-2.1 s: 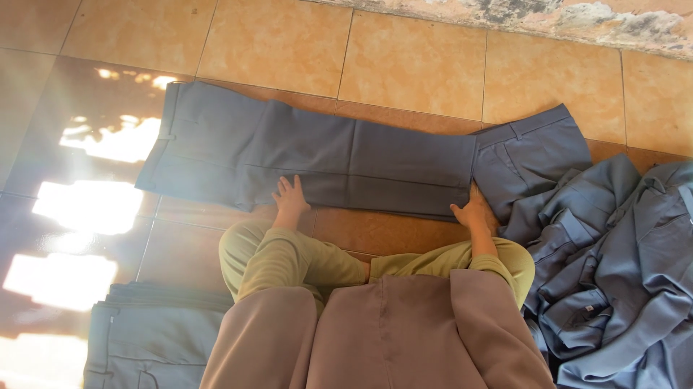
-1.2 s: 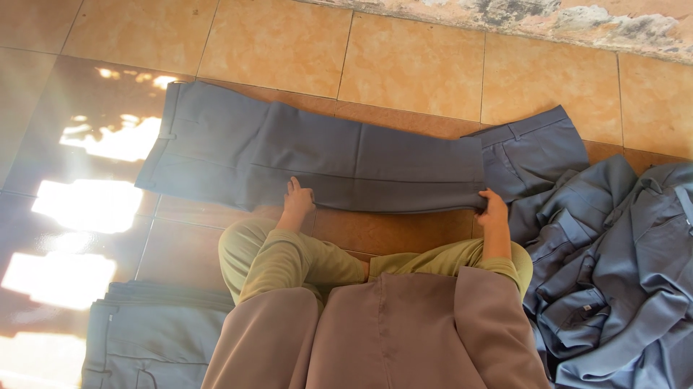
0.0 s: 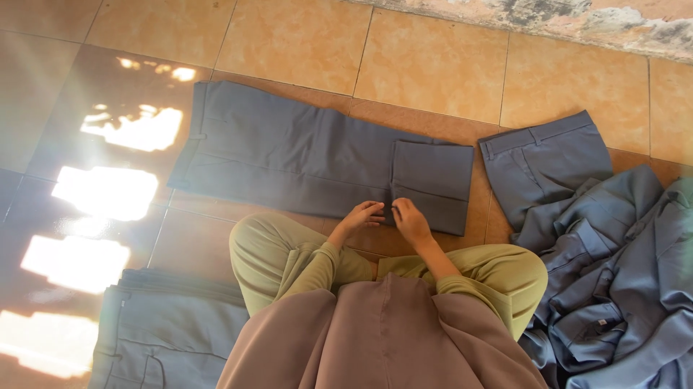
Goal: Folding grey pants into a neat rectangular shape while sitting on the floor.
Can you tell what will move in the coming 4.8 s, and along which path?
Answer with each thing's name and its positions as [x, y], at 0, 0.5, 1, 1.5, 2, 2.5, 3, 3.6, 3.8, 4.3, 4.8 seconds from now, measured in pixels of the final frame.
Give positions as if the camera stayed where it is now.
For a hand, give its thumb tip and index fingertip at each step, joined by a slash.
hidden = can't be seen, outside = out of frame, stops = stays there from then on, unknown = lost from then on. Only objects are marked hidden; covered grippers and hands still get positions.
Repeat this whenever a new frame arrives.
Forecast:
grey pants: [323, 160] [313, 160] [303, 156] [305, 157] [407, 175] [384, 175] [371, 172] [358, 172] [351, 169] [341, 165] [360, 152]
left hand: [383, 203]/[380, 204] [361, 198]/[358, 191] [306, 180]/[299, 171] [319, 194]/[305, 176] [335, 187]/[327, 177] [338, 193]/[334, 184] [383, 196]/[381, 198] [341, 171]/[339, 161] [300, 161]/[295, 153] [340, 224]/[329, 227] [322, 185]/[307, 155]
right hand: [393, 209]/[393, 204] [399, 200]/[407, 191] [418, 199]/[428, 198] [425, 197]/[428, 181] [548, 199]/[544, 177] [458, 189]/[477, 171] [393, 214]/[387, 196] [417, 190]/[428, 181] [414, 197]/[423, 184] [396, 209]/[388, 204] [380, 220]/[376, 204]

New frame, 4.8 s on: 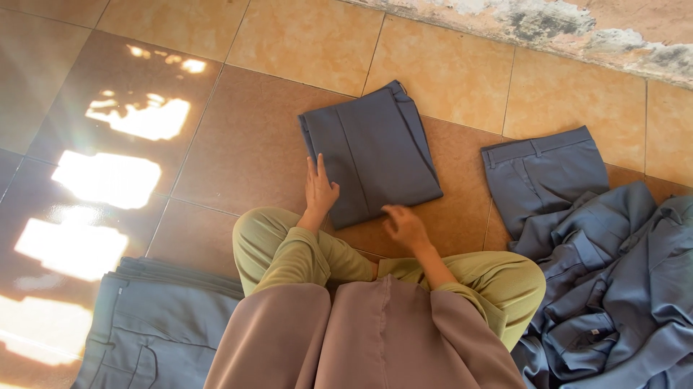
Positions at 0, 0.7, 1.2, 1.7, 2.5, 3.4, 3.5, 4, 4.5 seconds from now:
grey pants: [370, 153] [390, 162] [392, 167] [391, 166] [389, 167] [388, 178] [388, 180] [388, 180] [468, 139]
left hand: [331, 185]/[318, 154] [349, 208]/[352, 205] [343, 193]/[324, 185] [348, 195]/[332, 180] [344, 190]/[329, 180] [338, 204]/[326, 195] [338, 207]/[324, 199] [378, 241]/[367, 194] [451, 235]/[443, 196]
right hand: [387, 223]/[384, 207] [402, 229]/[406, 226] [419, 212]/[433, 214] [414, 208]/[420, 207] [412, 208]/[419, 203] [414, 219]/[422, 216] [413, 217]/[422, 217] [421, 213]/[438, 200] [429, 158]/[453, 142]

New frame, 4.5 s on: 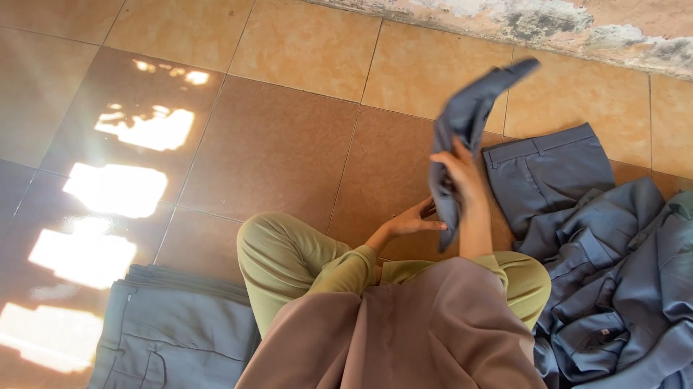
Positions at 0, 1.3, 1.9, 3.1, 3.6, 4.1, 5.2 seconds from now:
grey pants: [460, 135] [389, 171] [389, 171] [388, 184] [388, 192] [392, 198] [300, 201]
left hand: [447, 231]/[439, 193] [338, 198]/[325, 193] [329, 192]/[324, 191] [331, 186]/[323, 185] [352, 192]/[339, 191] [357, 193]/[346, 189] [252, 266]/[241, 238]
right hand: [422, 155]/[446, 139] [430, 205]/[447, 197] [439, 204]/[445, 206] [439, 200]/[444, 199] [428, 205]/[436, 202] [426, 193]/[438, 195] [356, 196]/[359, 181]

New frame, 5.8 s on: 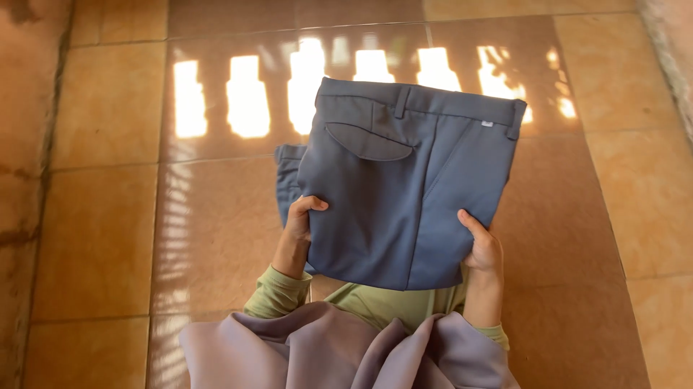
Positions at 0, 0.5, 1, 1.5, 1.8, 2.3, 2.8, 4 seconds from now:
grey pants: [403, 184] [332, 197] [334, 204] [333, 202] [334, 202] [335, 200] stops
left hand: [321, 210]/[325, 186] [296, 218]/[284, 217] [292, 225]/[286, 220] [283, 196]/[282, 198] [280, 199]/[279, 203] [291, 235]/[288, 229] [334, 203]/[315, 183] [384, 191]/[372, 160]
right hand: [465, 207]/[467, 195] [389, 212]/[388, 213] [384, 219]/[393, 224] [387, 200]/[390, 197] [387, 192]/[389, 191] [390, 189]/[393, 186] [342, 203]/[354, 182] [387, 187]/[403, 162]

